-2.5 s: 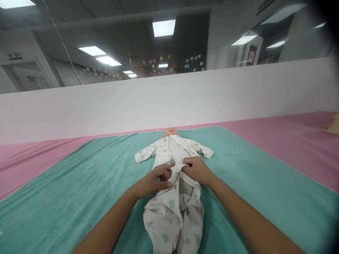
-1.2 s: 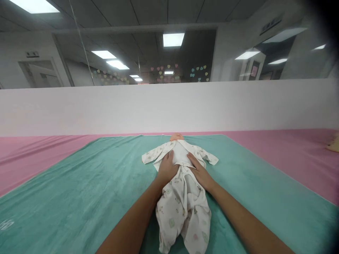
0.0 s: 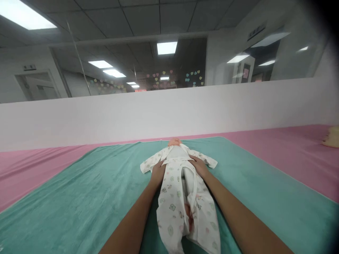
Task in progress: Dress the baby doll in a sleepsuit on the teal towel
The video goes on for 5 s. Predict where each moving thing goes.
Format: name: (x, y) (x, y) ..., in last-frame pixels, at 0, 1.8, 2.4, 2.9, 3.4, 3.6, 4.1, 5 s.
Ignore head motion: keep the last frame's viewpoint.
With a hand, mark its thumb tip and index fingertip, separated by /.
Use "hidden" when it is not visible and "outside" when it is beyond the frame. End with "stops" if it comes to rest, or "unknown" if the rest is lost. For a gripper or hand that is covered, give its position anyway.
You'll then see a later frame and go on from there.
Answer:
white patterned sleepsuit trousers: (184, 198) (181, 187) (182, 190) (181, 187) (181, 186) (177, 184) (176, 185) (179, 190)
left hand: (167, 165)/(170, 162) (165, 160)/(164, 162) (167, 174)/(166, 170) (167, 164)/(165, 166) (170, 164)/(166, 163) (164, 163)/(162, 161) (162, 158)/(161, 160) (168, 159)/(167, 156)

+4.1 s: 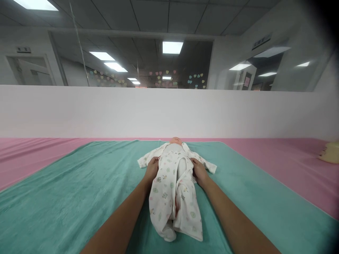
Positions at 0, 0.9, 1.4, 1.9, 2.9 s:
white patterned sleepsuit trousers: (175, 189) (178, 195) stops
left hand: (162, 159)/(161, 161) (168, 160)/(168, 157) (167, 153)/(167, 157) (168, 153)/(169, 157) (167, 159)/(165, 162)
right hand: (190, 160)/(186, 159) (190, 161)/(190, 161) (184, 159)/(187, 161) (181, 154)/(185, 160) (186, 157)/(187, 159)

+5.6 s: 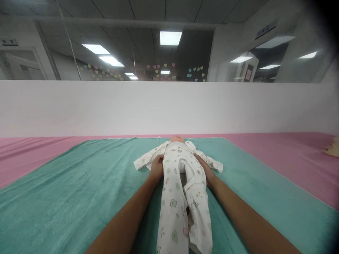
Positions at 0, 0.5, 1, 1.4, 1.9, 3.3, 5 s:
left hand: (169, 161)/(168, 159) (166, 155)/(166, 160) (169, 154)/(166, 154) (173, 158)/(166, 152) (174, 159)/(167, 152) (171, 155)/(168, 154) (174, 165)/(171, 162)
right hand: (196, 157)/(189, 156) (195, 155)/(190, 157) (193, 162)/(193, 164) (194, 159)/(193, 161) (196, 155)/(191, 155) (195, 159)/(194, 163) unknown

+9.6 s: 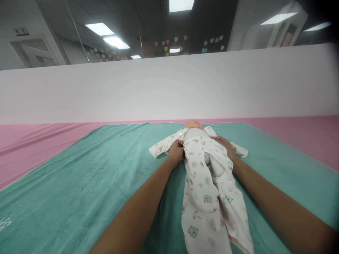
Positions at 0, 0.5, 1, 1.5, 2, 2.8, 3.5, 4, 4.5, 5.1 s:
left hand: (185, 151)/(184, 146) (185, 151)/(184, 146) (185, 151)/(184, 146) (186, 150)/(185, 146) (186, 150)/(184, 146) (186, 150)/(184, 146) (185, 151)/(184, 146) (185, 148)/(184, 145) (188, 142)/(185, 146) (182, 140)/(179, 145)

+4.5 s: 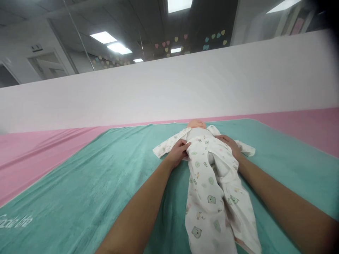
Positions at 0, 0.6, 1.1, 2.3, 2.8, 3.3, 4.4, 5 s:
baby doll: (199, 134) (198, 134) (198, 136) (200, 135) (210, 131) (202, 135) (206, 143) (206, 143)
white patterned sleepsuit trousers: (216, 183) (211, 181) (209, 183) (205, 179) (196, 169) (192, 178) (226, 206) (226, 206)
white patterned sleepsuit top: (181, 135) (181, 135) (181, 135) (181, 135) (229, 144) (222, 145) (203, 150) (210, 153)
left hand: (190, 143)/(187, 147) (184, 140)/(181, 146) (184, 145)/(187, 144) (195, 174)/(198, 168) unknown
right hand: (216, 137)/(215, 139) (215, 136)/(218, 139) (224, 147)/(221, 145) (221, 169)/(211, 161) (237, 176)/(228, 183) (249, 166)/(233, 167) (253, 154)/(239, 166) (251, 155)/(242, 160)

